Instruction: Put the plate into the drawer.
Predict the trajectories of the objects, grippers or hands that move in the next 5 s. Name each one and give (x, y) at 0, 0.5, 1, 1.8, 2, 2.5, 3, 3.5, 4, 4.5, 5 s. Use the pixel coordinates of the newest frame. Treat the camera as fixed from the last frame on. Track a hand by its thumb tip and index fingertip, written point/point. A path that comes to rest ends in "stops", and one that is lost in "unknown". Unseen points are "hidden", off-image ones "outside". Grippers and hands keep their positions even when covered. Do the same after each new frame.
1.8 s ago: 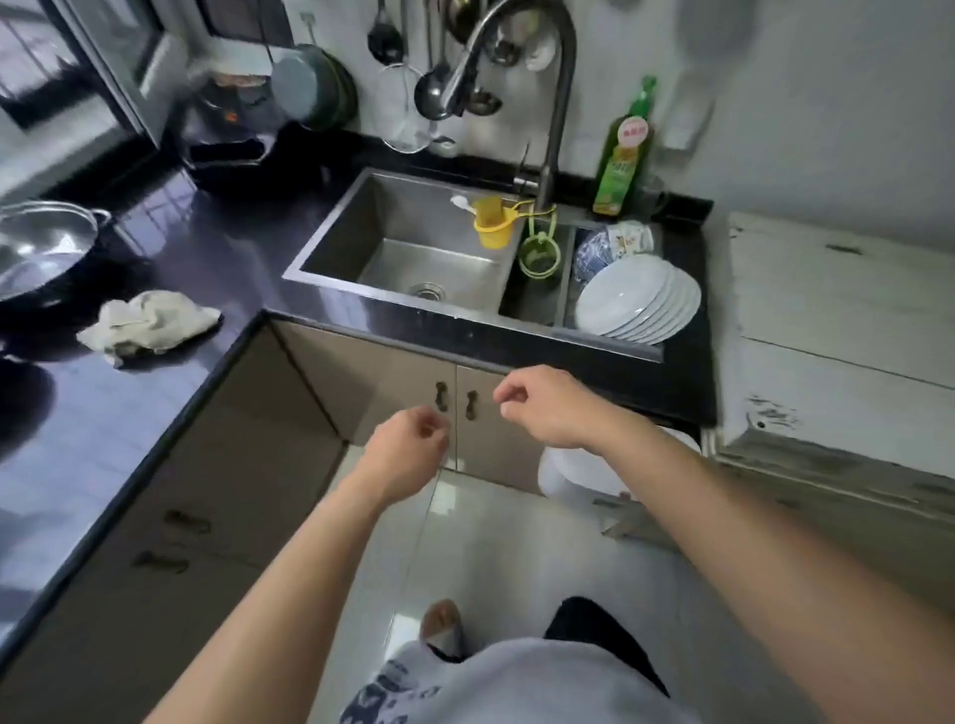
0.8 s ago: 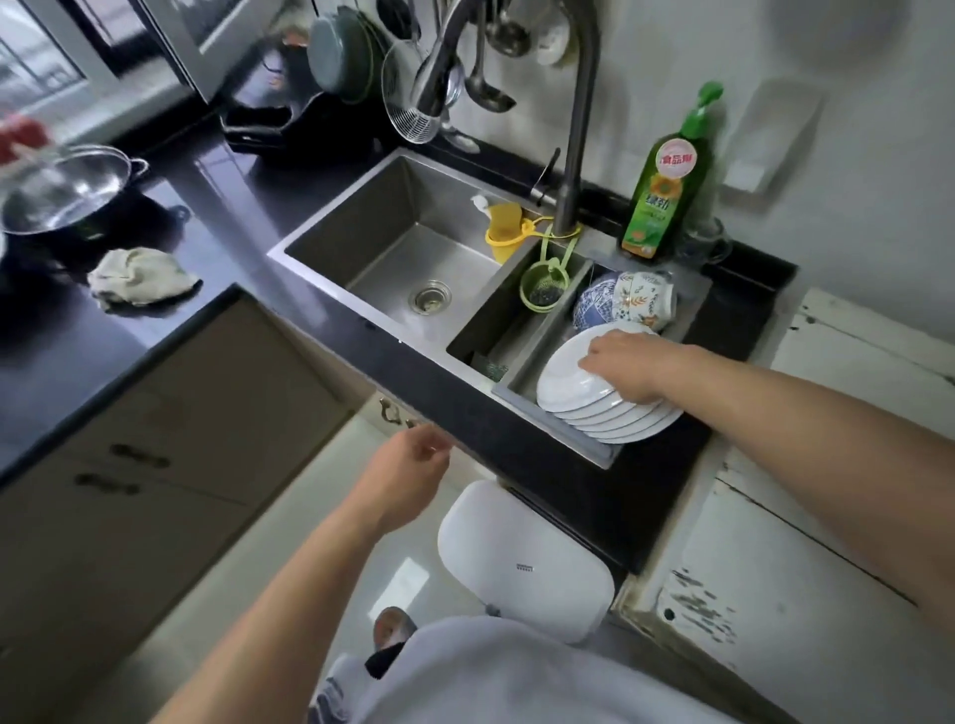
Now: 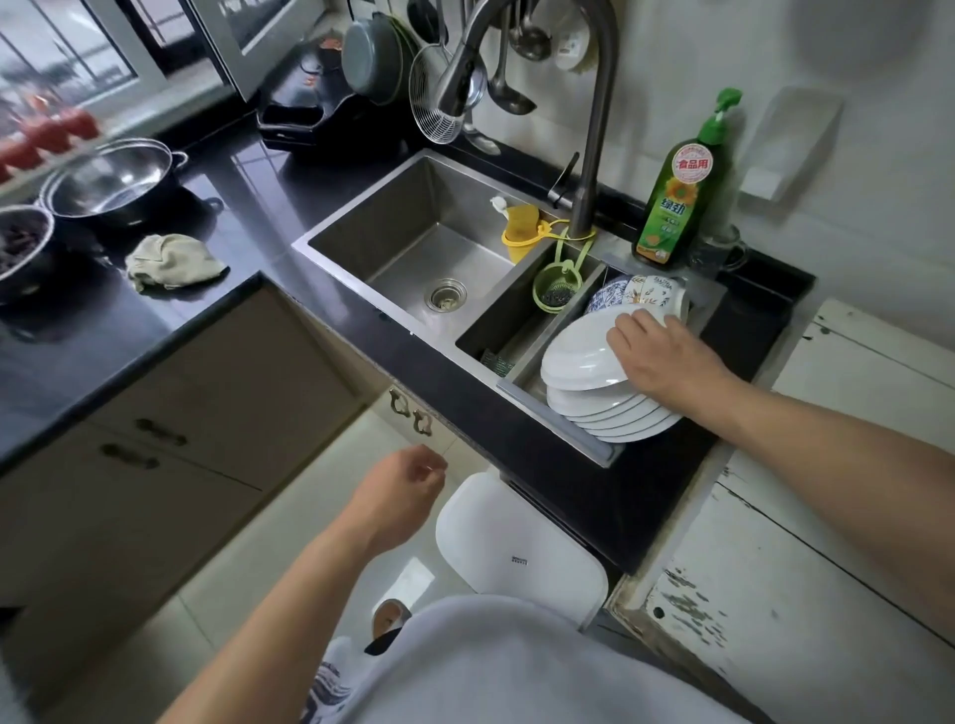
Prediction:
white plate with orange deer pattern: (598, 348) (516, 415) (428, 448) (439, 458) (440, 454) (440, 454) (298, 569) outside outside outside outside
white plate with orange deer pattern: (591, 399) (591, 399) (591, 399) (611, 377) (617, 372) (623, 303) (410, 450) outside outside outside outside
left hand: (438, 471)/(448, 468) (474, 443)/(503, 442) (394, 479)/(409, 462) (404, 486)/(421, 471) (404, 482)/(419, 469) (409, 486)/(419, 468) (268, 641)/(267, 600) outside outside outside outside
right hand: (641, 340)/(632, 343) (535, 469)/(534, 429) (550, 427)/(546, 406) (661, 403)/(641, 393) (673, 396)/(646, 383) (674, 337)/(672, 318) (455, 448)/(446, 442) (24, 706)/outside outside outside outside

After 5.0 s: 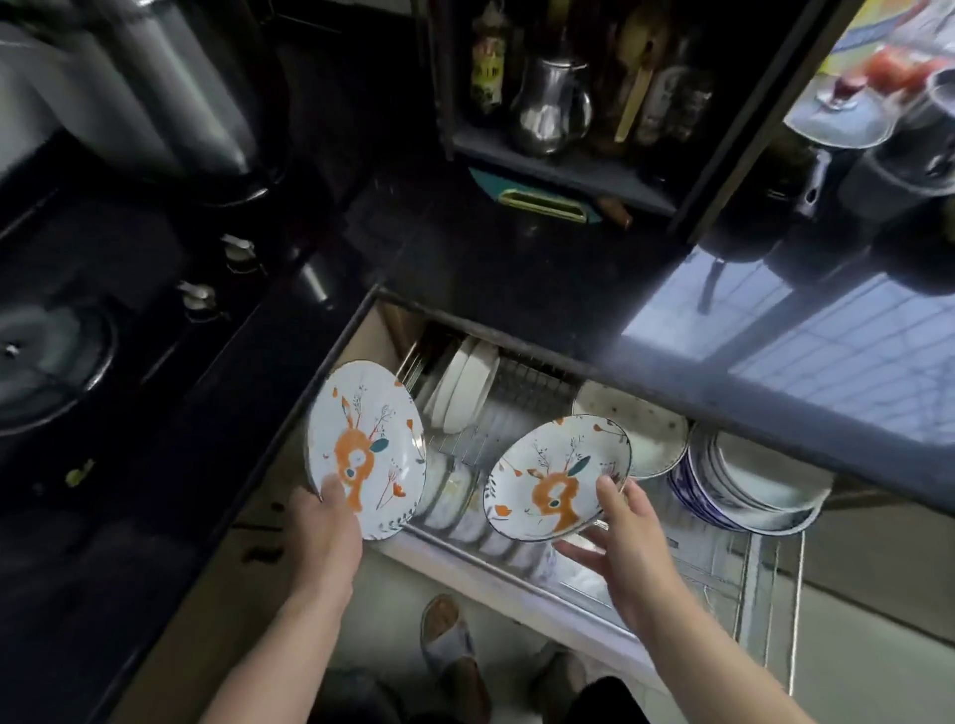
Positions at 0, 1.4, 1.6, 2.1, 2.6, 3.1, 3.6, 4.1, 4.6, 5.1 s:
white plate with orange deer pattern: (366, 449) (384, 402) (389, 404) (445, 438) (525, 435) (495, 394) (491, 390) (487, 400) (487, 400) hidden
white plate with orange deer pattern: (557, 476) (474, 382) (474, 382) (474, 389) (474, 389) (474, 389) (474, 389) (474, 389) (474, 389) hidden
left hand: (328, 476)/(334, 484) (353, 419)/(357, 407) (355, 417)/(362, 408) (381, 420)/(397, 415) (373, 432)/(386, 419) (374, 434)/(388, 420) (376, 437)/(389, 423) (411, 453)/(427, 453) outside outside
right hand: (601, 480)/(590, 470) (467, 372)/(497, 370) (468, 379)/(494, 379) (524, 435)/(490, 436) (550, 439)/(532, 443) (481, 390)/(490, 407) (471, 385)/(496, 392) (535, 489)/(551, 478) outside unknown

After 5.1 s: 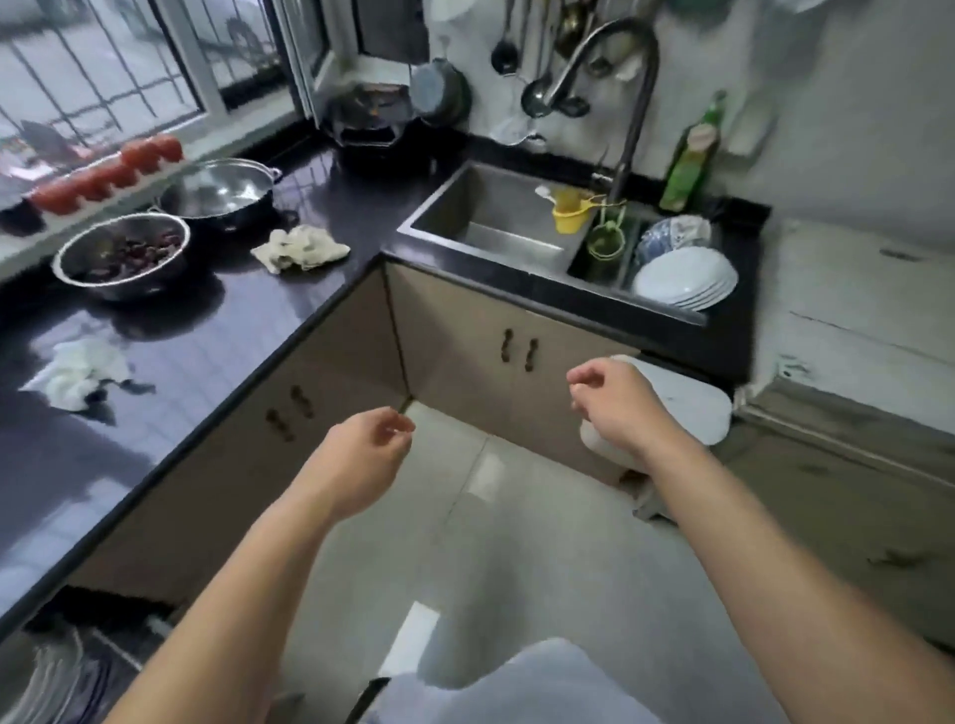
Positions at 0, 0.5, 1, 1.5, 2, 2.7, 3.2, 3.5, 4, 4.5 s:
white plate with orange deer pattern: (679, 275) (679, 275) (679, 275) (679, 275) (698, 269) (661, 275) (614, 310) (616, 319) (612, 320) (607, 329)
white plate with orange deer pattern: hidden hidden hidden hidden (729, 242) (729, 242) (729, 242) (729, 242) (726, 239) (722, 209)
left hand: (409, 431)/(420, 430) (524, 307)/(532, 311) (609, 275)/(616, 280) (625, 280)/(623, 285) (632, 290)/(629, 295) (648, 258)/(661, 276) (611, 288)/(611, 294) (611, 295)/(613, 301) (608, 297)/(609, 303) (601, 306)/(602, 313)
right hand: (577, 389)/(563, 384) (626, 296)/(616, 290) (694, 368)/(686, 362) (735, 288)/(698, 272) (745, 267)/(728, 263) (691, 287)/(681, 269) (697, 292)/(681, 279) (729, 295)/(701, 269) (735, 280)/(723, 266) (737, 234)/(725, 226)

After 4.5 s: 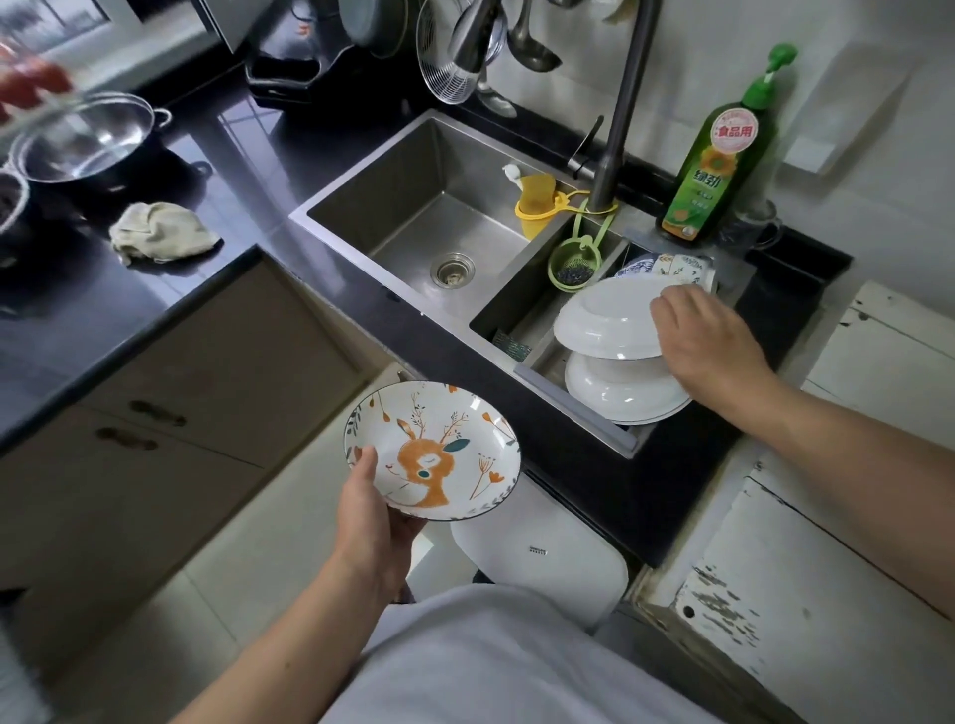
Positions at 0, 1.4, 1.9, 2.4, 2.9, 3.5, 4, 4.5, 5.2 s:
white plate with orange deer pattern: (433, 451) outside outside outside outside outside outside outside outside
white plate with orange deer pattern: (622, 316) outside outside outside outside outside outside outside outside
left hand: (372, 451)/(399, 445) outside outside outside outside outside outside outside outside
right hand: (691, 331)/(673, 314) outside outside outside outside outside outside outside outside

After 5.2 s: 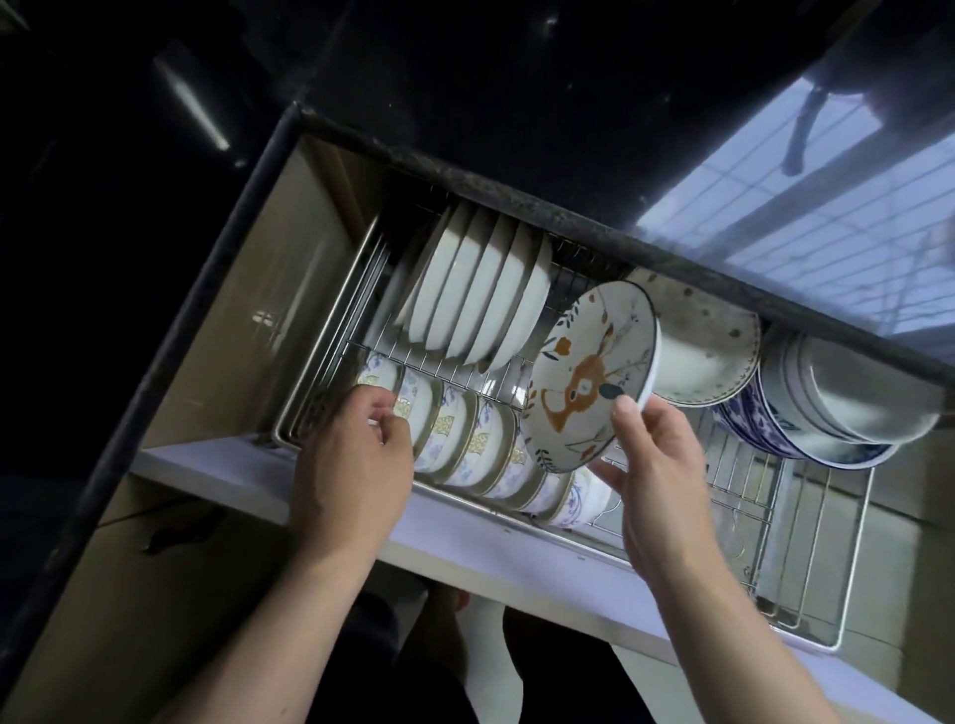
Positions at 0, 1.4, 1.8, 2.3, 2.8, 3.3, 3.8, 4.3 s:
white plate with orange deer pattern: (591, 376) (543, 308) (543, 323) (543, 323) (543, 323) hidden hidden hidden
left hand: (388, 416)/(400, 401) (389, 422)/(407, 423) (395, 424)/(412, 430) (475, 447)/(484, 467) outside unknown
right hand: (615, 397)/(609, 391) (519, 309)/(545, 308) (500, 365)/(538, 348) (771, 519)/(766, 503) outside unknown

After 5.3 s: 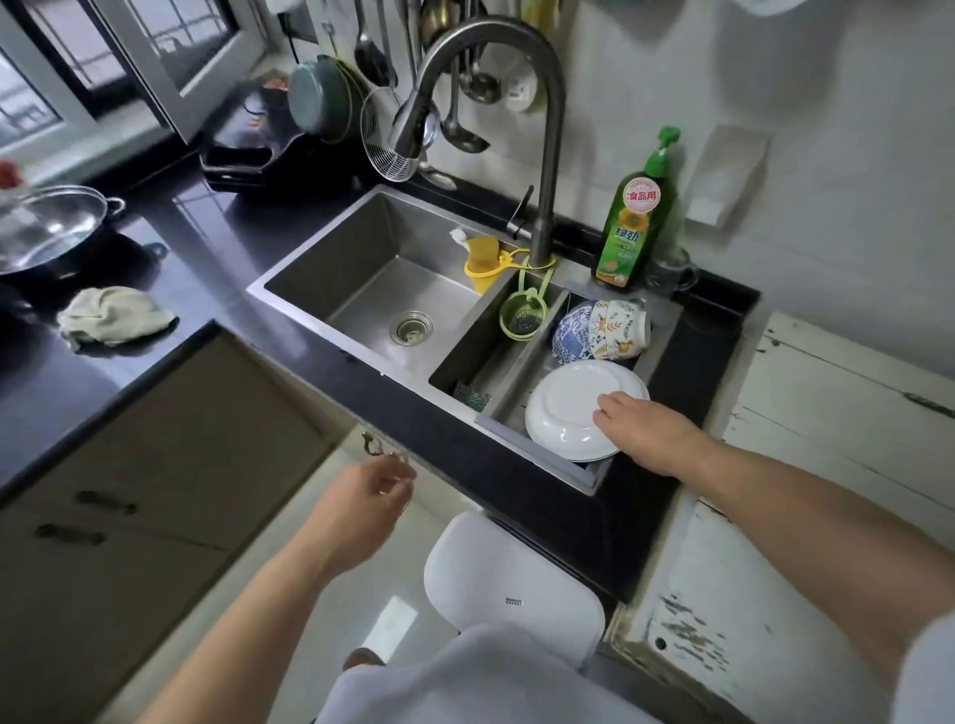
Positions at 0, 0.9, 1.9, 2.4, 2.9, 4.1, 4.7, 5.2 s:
white plate with orange deer pattern: (586, 409) (560, 365) (402, 499) (398, 503) (359, 539) outside outside outside
white plate with orange deer pattern: hidden (574, 433) (574, 433) (592, 405) (327, 491) hidden hidden hidden
left hand: (406, 483)/(416, 480) (427, 524)/(440, 524) (378, 542)/(385, 505) (373, 546)/(377, 507) (344, 612)/(338, 552) outside unknown
right hand: (637, 432)/(605, 416) (602, 395)/(602, 363) (626, 439)/(579, 395) (630, 416)/(615, 401) (549, 446)/(559, 413) outside outside outside

